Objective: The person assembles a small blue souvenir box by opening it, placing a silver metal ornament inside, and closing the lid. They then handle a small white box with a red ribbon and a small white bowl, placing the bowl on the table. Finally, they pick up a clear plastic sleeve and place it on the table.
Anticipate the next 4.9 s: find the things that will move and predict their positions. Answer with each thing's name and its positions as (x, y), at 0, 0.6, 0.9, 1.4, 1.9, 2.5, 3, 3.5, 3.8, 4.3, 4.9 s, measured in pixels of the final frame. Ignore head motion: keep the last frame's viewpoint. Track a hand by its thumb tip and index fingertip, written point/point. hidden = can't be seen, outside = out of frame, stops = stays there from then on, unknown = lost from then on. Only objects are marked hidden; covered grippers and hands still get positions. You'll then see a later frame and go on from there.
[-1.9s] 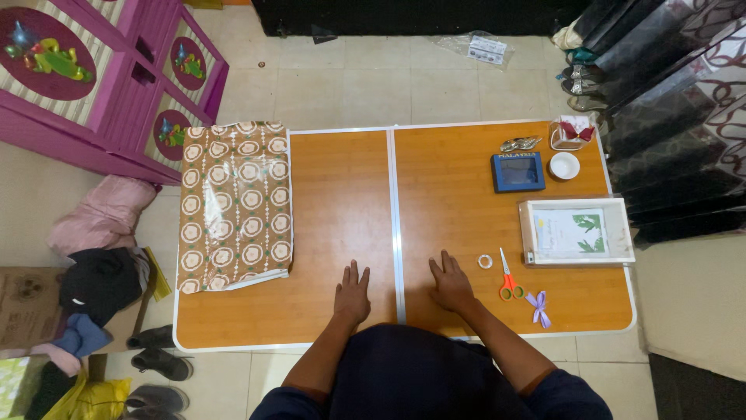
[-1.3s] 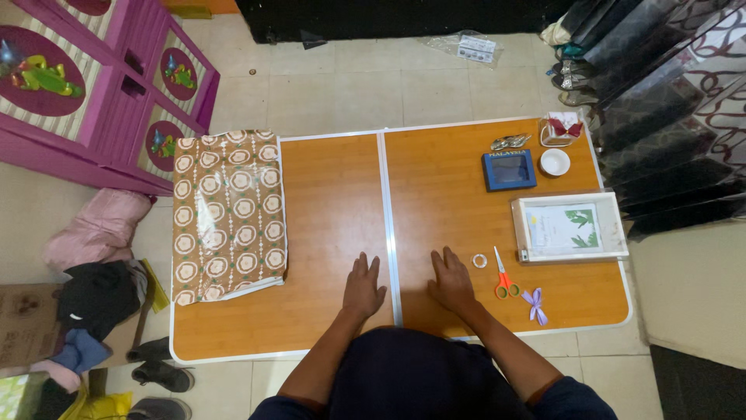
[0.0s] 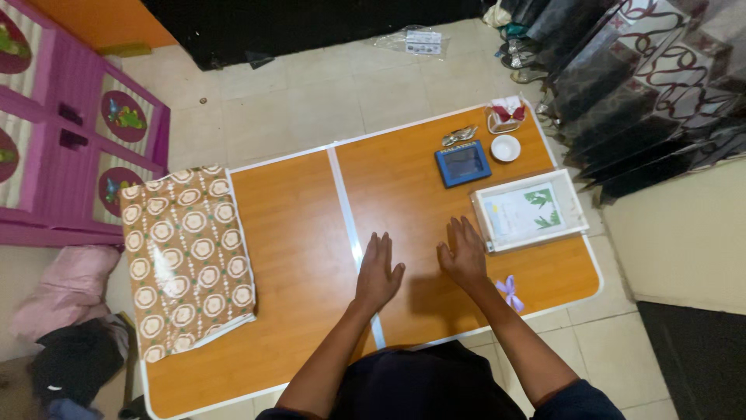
blue box lid with clear window: (463, 163) (463, 163) (463, 163) (459, 170) (455, 174) (438, 179) (404, 211) (369, 244) (363, 249) stops
dark blue box base: (463, 166) (463, 166) (463, 166) (460, 171) (456, 174) (439, 178) (404, 210) (368, 245) (361, 250) stops
left hand: (401, 265)/(384, 235) (451, 212)/(429, 185) (454, 197)/(434, 176) (457, 180)/(442, 168) (449, 181)/(445, 165) (427, 192)/(424, 174) (388, 226)/(383, 209) (348, 261)/(347, 242) (344, 266)/(339, 248) (343, 265)/(336, 245) (342, 263)/(331, 251)
right hand: (441, 244)/(454, 218) (486, 197)/(497, 175) (492, 177)/(497, 165) (480, 173)/(487, 165) (477, 178)/(479, 171) (462, 182)/(464, 172) (424, 216)/(426, 206) (386, 252)/(386, 238) (379, 256)/(380, 244) (375, 252)/(376, 241) (377, 250)/(381, 240)

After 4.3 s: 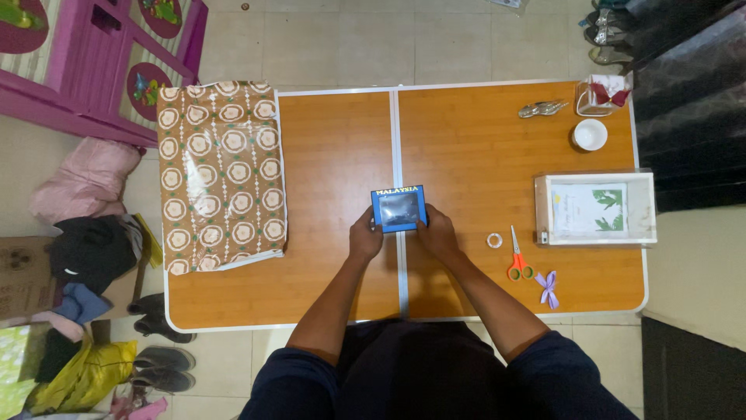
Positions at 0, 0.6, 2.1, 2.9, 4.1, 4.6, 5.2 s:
blue box lid with clear window: (399, 209) (396, 208) (396, 205) (400, 214) (405, 242) (404, 256) (397, 261)
left hand: (378, 225)/(375, 203) (376, 223)/(365, 207) (375, 217)/(369, 210) (377, 225)/(372, 210) (372, 246)/(377, 238) (378, 262)/(378, 250) (374, 269)/(374, 258)
right hand: (417, 220)/(420, 208) (417, 218)/(423, 208) (419, 211)/(424, 209) (427, 220)/(429, 210) (439, 242)/(430, 240) (434, 262)/(429, 251) (426, 268)/(424, 257)

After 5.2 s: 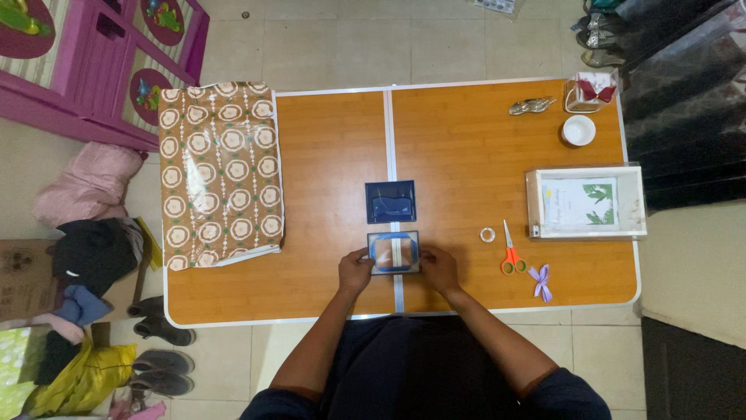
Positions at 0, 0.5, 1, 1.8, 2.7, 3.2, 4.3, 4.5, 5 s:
blue box lid with clear window: (393, 252) (395, 252) (395, 252) (395, 252) (396, 248) (399, 245) (413, 217) stops
dark blue box base: (390, 202) (390, 202) (391, 198) (396, 187) stops
left hand: (371, 260)/(370, 250) (368, 239)/(358, 227) (373, 223)/(365, 215) (371, 230)/(360, 221) (374, 257)/(369, 250) (380, 242)/(371, 230) (489, 186)/(483, 171) (504, 172)/(496, 156) (522, 137)/(514, 120)
right hand: (423, 259)/(420, 248) (422, 235)/(426, 222) (415, 220)/(417, 208) (420, 227)/(424, 218) (422, 253)/(423, 244) (432, 242)/(435, 234) (527, 181)/(542, 163) (538, 169)/(554, 150) (545, 137)/(561, 116)

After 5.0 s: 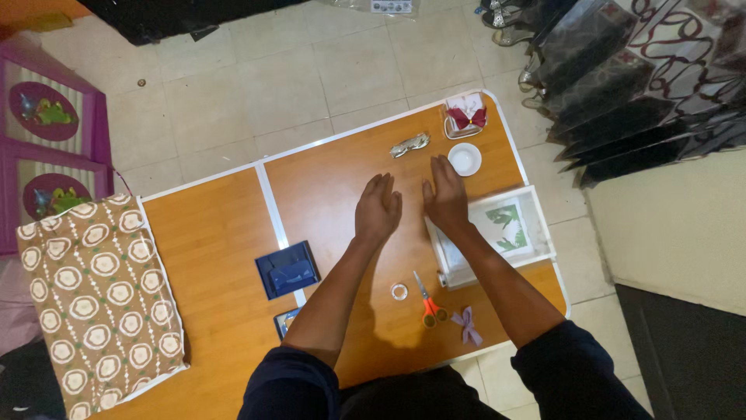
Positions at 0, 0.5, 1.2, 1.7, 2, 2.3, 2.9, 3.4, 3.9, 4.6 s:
silver metal skyline ornament: (409, 145) (409, 145) (403, 155) (398, 167) (392, 184) (376, 209) (326, 256) (294, 275) (290, 278) (287, 263)
left hand: (397, 193)/(387, 175) (396, 166)/(389, 146) (391, 164)/(391, 153) (385, 176)/(384, 164) (377, 192)/(376, 180) (356, 219)/(356, 206) (302, 268)/(298, 252) (267, 289)/(264, 274) (265, 287)/(261, 274) (263, 281)/(262, 267)
right hand: (426, 182)/(435, 158) (422, 161)/(429, 134) (421, 152)/(419, 147) (420, 165)/(415, 160) (414, 181)/(412, 174) (396, 206)/(397, 197) (347, 257)/(348, 239) (316, 275)/(316, 257) (307, 275)/(309, 265) (307, 258)/(308, 252)

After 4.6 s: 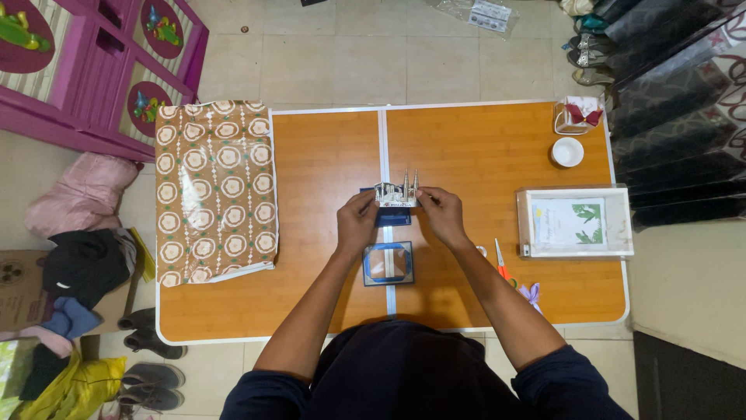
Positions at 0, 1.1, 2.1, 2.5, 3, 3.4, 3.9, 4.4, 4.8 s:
silver metal skyline ornament: (396, 195) (392, 200) (391, 211) (389, 210) (390, 201) (389, 201) (388, 208) stops
left hand: (377, 202)/(376, 191) (374, 208)/(372, 199) (374, 220)/(372, 211) (373, 219)/(372, 210) (371, 207)/(372, 200) (370, 207)/(371, 200) (372, 215)/(371, 208) stops
right hand: (418, 193)/(416, 191) (413, 198)/(411, 197) (410, 214)/(411, 214) (408, 211)/(410, 209) (409, 201)/(410, 199) (407, 201)/(408, 200) (407, 207)/(407, 207) stops

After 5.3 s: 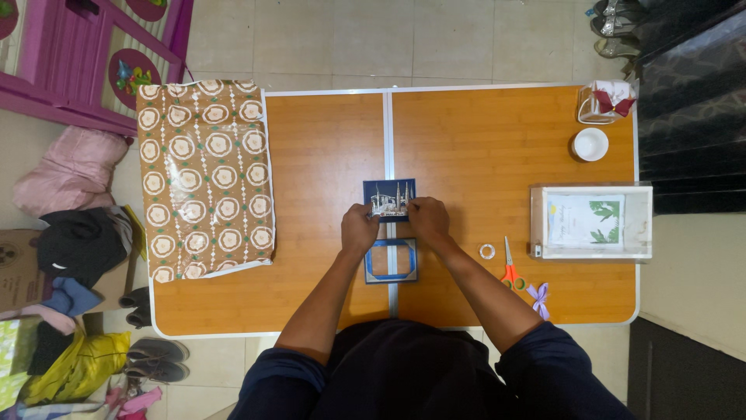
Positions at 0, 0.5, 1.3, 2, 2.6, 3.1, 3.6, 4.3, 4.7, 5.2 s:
left hand: (377, 216)/(373, 204) (377, 217)/(374, 207) (377, 215)/(374, 206) (375, 232)/(382, 214) (375, 237)/(381, 215) (370, 231)/(379, 208) (370, 243)/(367, 220) (372, 289)/(368, 264) (370, 293)/(368, 268) (372, 289)/(371, 273)
right hand: (408, 204)/(409, 204) (408, 204)/(408, 205) (409, 203)/(409, 204) (409, 227)/(409, 210) (406, 230)/(407, 210) (407, 224)/(403, 204) (415, 235)/(417, 214) (420, 276)/(420, 262) (421, 279)/(416, 263) (426, 284)/(417, 263)

